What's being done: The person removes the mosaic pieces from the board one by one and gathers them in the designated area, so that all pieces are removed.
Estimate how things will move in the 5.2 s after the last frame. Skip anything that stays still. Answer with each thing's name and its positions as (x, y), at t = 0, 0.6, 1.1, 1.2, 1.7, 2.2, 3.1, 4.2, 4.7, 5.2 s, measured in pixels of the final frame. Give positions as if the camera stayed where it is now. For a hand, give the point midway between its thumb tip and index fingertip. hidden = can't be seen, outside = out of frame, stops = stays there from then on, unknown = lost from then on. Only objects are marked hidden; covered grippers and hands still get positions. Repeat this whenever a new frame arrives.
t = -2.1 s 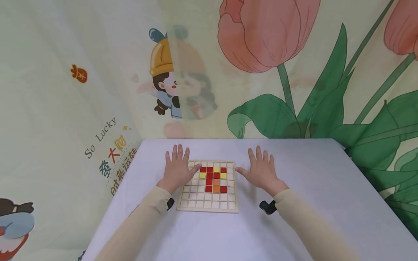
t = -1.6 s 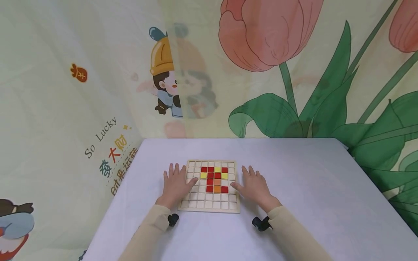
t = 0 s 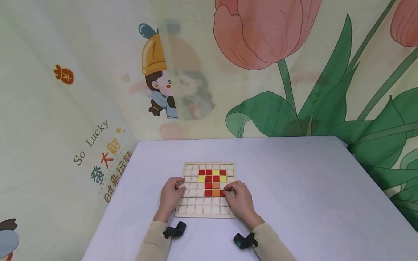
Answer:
red square mosaic tile: (223, 194) (223, 192) (224, 193) (223, 194) (223, 193) (223, 193) (230, 188) (245, 177) stops
right hand: (222, 192) (221, 194) (221, 194) (221, 194) (221, 194) (221, 194) (227, 190) (246, 178) (246, 175) (245, 174)

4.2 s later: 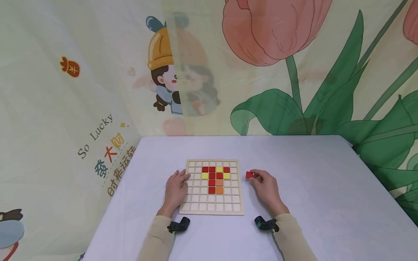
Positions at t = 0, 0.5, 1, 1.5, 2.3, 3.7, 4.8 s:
right hand: (250, 176) (250, 172) (249, 172) (247, 172) (248, 172) (228, 175) (226, 176)

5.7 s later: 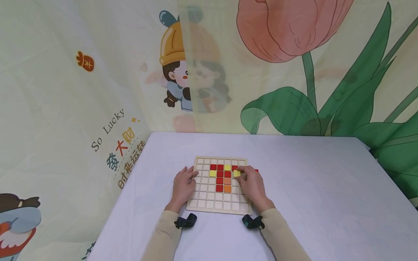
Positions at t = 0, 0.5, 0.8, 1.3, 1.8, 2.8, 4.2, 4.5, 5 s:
yellow square mosaic tile: (236, 174) (250, 168) (257, 168) (265, 171) stops
right hand: (236, 173) (249, 169) (257, 169) (266, 171) (266, 173) (265, 173) (240, 178) (230, 185) (227, 190)

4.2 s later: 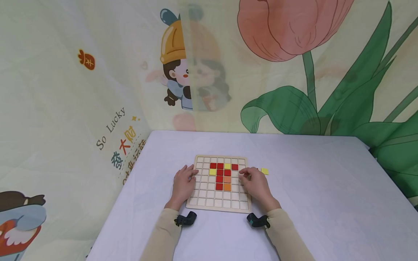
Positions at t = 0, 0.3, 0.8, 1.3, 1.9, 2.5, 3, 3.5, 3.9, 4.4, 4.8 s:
orange square mosaic tile: (227, 187) (227, 187) (226, 187) (227, 187) (227, 187) (226, 187) (233, 181) (249, 173) (259, 170) (270, 170) (277, 170)
right hand: (239, 176) (230, 184) (227, 189) (227, 189) (226, 188) (225, 188) (230, 183) (247, 175) (257, 172) (270, 171) (275, 170)

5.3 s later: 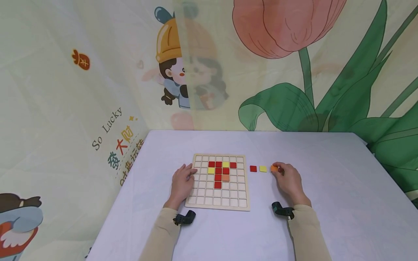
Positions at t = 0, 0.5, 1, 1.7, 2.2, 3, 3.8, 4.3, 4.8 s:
right hand: (274, 169) (272, 169) (273, 169) (271, 165) (251, 167) (224, 179) stops

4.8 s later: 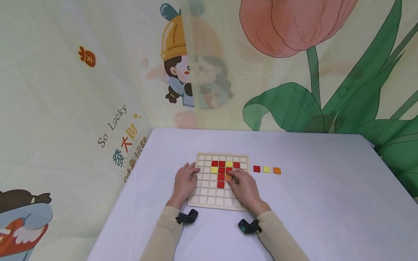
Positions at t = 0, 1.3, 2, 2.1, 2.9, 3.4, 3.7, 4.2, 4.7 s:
salmon square mosaic tile: (229, 178) (229, 180) (237, 174) (241, 174) (257, 173) stops
right hand: (226, 179) (228, 181) (237, 175) (240, 174) (257, 175) stops

